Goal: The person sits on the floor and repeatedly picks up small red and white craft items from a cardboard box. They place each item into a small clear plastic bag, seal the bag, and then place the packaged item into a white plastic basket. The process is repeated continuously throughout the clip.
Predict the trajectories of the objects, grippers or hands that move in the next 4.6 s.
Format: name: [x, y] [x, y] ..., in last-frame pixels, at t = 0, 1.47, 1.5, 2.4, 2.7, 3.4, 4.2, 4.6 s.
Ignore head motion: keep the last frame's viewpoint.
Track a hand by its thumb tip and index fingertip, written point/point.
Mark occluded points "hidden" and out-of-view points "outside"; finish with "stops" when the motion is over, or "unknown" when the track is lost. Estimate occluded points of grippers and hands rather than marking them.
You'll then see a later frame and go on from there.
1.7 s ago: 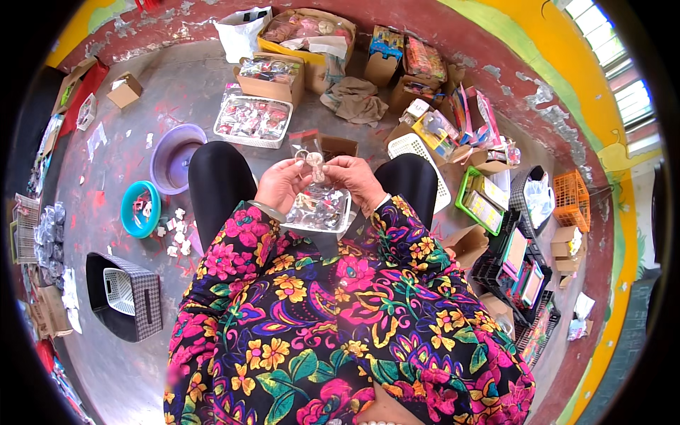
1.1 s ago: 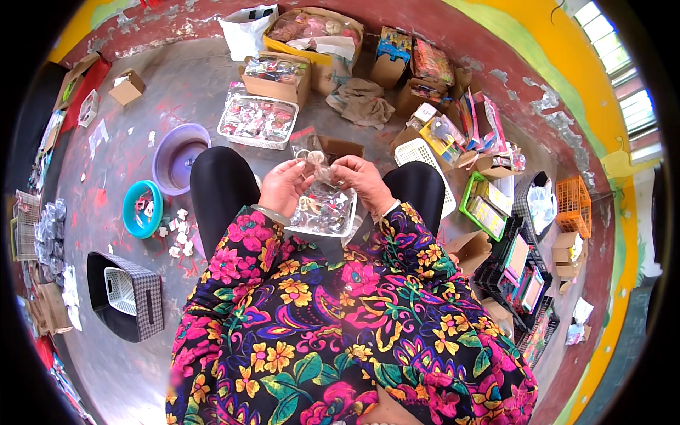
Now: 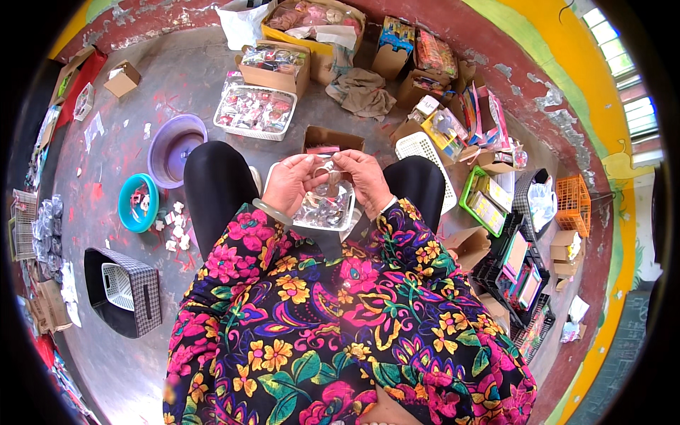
clear bag with beige hair ties: [327, 175] [322, 182] [322, 182] [325, 183] [326, 185] [326, 186] [321, 182] [314, 182]
thin red adhesive backing strip: [322, 151] hidden hidden hidden hidden hidden [386, 157] [451, 214]
left hand: [308, 157]/[318, 158] [317, 181]/[325, 172] [318, 181]/[325, 172] [321, 180]/[328, 176] [321, 179]/[332, 174] [324, 181]/[326, 175] [315, 166]/[322, 165] [306, 163]/[315, 163]
right hand: [338, 155]/[334, 159] [326, 177]/[329, 174] [327, 177]/[329, 174] [328, 178]/[330, 174] [330, 177]/[331, 172] [331, 175]/[334, 173] [407, 154]/[404, 151] [469, 210]/[467, 209]

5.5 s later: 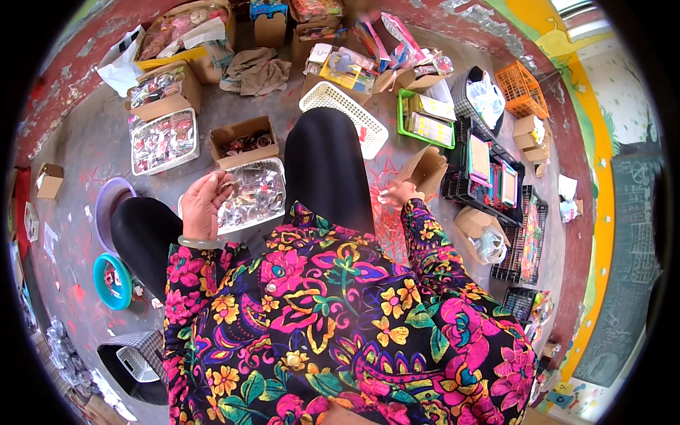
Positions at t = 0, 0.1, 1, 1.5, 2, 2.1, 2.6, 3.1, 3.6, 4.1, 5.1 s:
clear bag with beige hair ties: [229, 189] [234, 184] [232, 186] [232, 182] [238, 181] stops
left hand: [213, 177]/[222, 172] [216, 172]/[226, 169] [217, 174]/[226, 172] [208, 170]/[219, 165] [215, 171]/[223, 164] [223, 173]/[228, 167] [221, 176]/[227, 165] [213, 169]/[225, 166] [218, 170]/[225, 168] [223, 171]/[231, 169] [230, 177]/[229, 173]
right hand: [385, 193]/[389, 187] [390, 194]/[392, 190] [392, 159]/[386, 166] [252, 158]/[249, 147] [241, 162]/[242, 163] [242, 163]/[242, 162] [249, 163]/[237, 160] [252, 163]/[242, 162] [244, 148]/[238, 150] [241, 160]/[240, 163] [246, 166]/[243, 163]

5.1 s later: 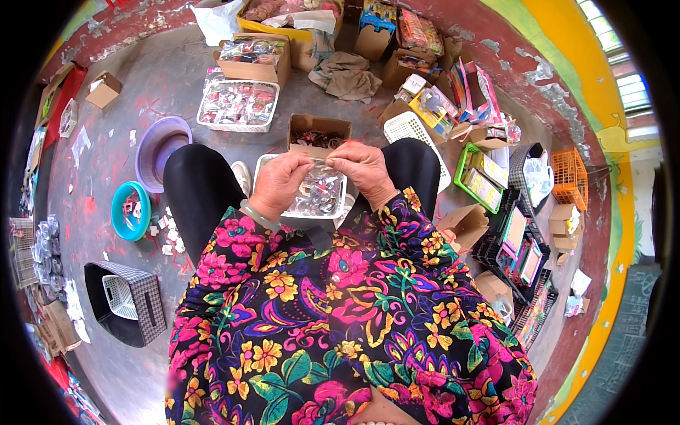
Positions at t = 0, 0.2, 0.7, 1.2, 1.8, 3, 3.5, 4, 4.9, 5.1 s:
clear bag with beige hair ties: [319, 174] [318, 174] [316, 175] [312, 178] [310, 195] [317, 185] [309, 194] [313, 194] [304, 171] [311, 163]
thin red adhesive backing strip: hidden hidden [332, 157] [234, 226] [181, 270] hidden hidden hidden hidden hidden
left hand: [309, 168]/[309, 164] [304, 164]/[302, 159] [313, 168]/[314, 159] [305, 162]/[308, 156] [170, 269]/[171, 267] [162, 244]/[162, 249] [307, 187]/[309, 179] [308, 184]/[309, 187] [278, 170]/[289, 171] [256, 164]/[266, 160]
right hand: [330, 164]/[328, 160] [333, 162]/[331, 159] [319, 182]/[320, 179] [316, 185]/[317, 182] [324, 181]/[322, 178] [328, 169]/[324, 167] [313, 179]/[309, 177] [320, 178]/[317, 178] [318, 169]/[317, 171] [322, 161]/[323, 159]

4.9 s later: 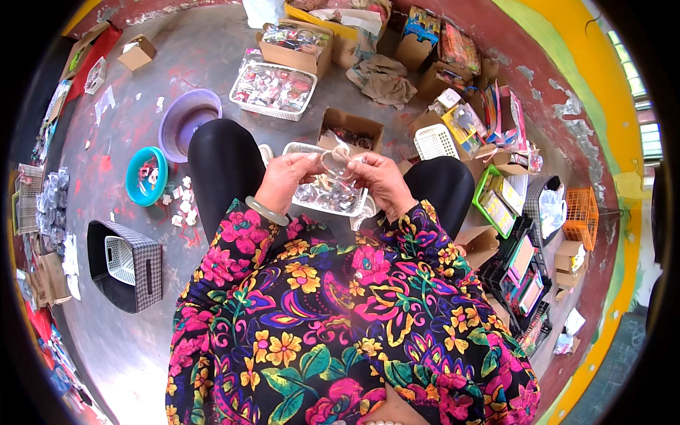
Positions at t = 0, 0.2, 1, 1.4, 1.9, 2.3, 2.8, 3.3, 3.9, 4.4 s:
clear bag with beige hair ties: [337, 163] [344, 157] [352, 172] hidden hidden hidden hidden hidden hidden hidden
bundle of clear plastic bags: hidden hidden hidden hidden [437, 176] [455, 156] [315, 138] [319, 153] [319, 157] [322, 161]
left hand: [312, 157]/[322, 161] [290, 148]/[301, 146] [288, 146]/[300, 147] [291, 145]/[301, 149] [290, 150]/[299, 155] [297, 151]/[305, 156] [314, 143]/[325, 139] [307, 143]/[320, 139] [315, 149]/[324, 145] [326, 160]/[335, 153]
right hand: [351, 163]/[350, 166] [355, 157]/[356, 155] [361, 165]/[362, 162] [475, 127]/[474, 127] [446, 181]/[447, 177] [462, 160]/[464, 160] [340, 150]/[340, 146] [345, 153]/[343, 159] [351, 149]/[350, 149] [339, 160]/[345, 158]

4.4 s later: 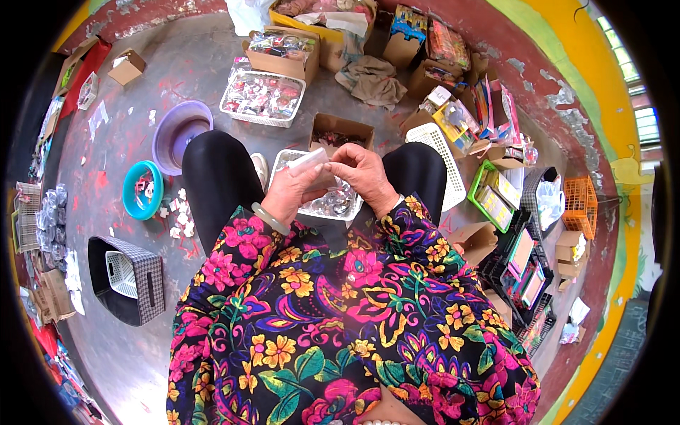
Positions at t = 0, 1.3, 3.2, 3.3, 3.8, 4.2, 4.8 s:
bundle of clear plastic bags: [311, 169] [317, 174] [319, 177] [319, 177] [319, 179] [318, 181] [317, 176]
single clear plastic bag: hidden hidden hidden hidden hidden [332, 166] [339, 149]
left hand: [315, 167]/[324, 159] [325, 186]/[331, 171] [323, 181]/[329, 169] [324, 182]/[332, 171] [327, 182]/[334, 171] [328, 184]/[332, 172] [324, 182]/[327, 166]
right hand: [328, 167]/[334, 164] [325, 178]/[326, 175] [334, 167]/[330, 166] [333, 168]/[328, 168] [334, 163]/[329, 164] [340, 152]/[336, 154] [354, 144]/[349, 145]

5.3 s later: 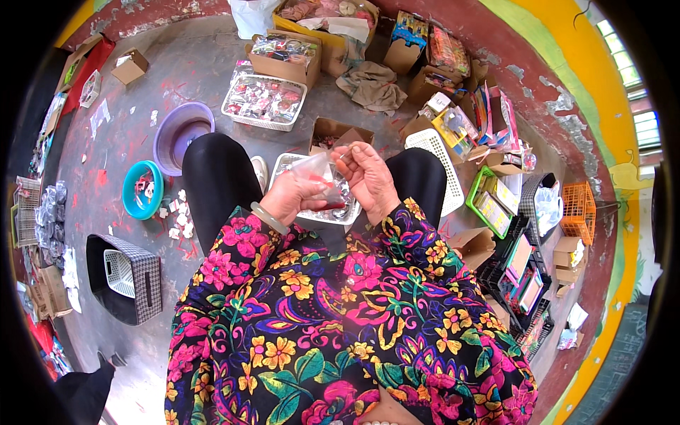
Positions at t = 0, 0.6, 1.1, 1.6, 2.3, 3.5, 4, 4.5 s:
bundle of clear plastic bags: [316, 178] [299, 160] [311, 158] [321, 163] [317, 171] [329, 174] [353, 176] [344, 174]
single clear plastic bag: [344, 150] [353, 190] [344, 196] [358, 192] [363, 201] [379, 207] [394, 207] [390, 203]
left hand: [323, 185]/[326, 172] [300, 162]/[305, 153] [290, 153]/[300, 151] [299, 165]/[303, 158] [298, 170]/[306, 165] [304, 157]/[317, 163] [325, 157]/[333, 162] [323, 160]/[331, 163]
right hand: [357, 147]/[353, 147] [368, 140]/[358, 150] [334, 165]/[329, 163] [351, 159]/[347, 153] [345, 167]/[340, 164] [360, 176]/[351, 171] [382, 176]/[376, 166] [377, 167]/[369, 166]

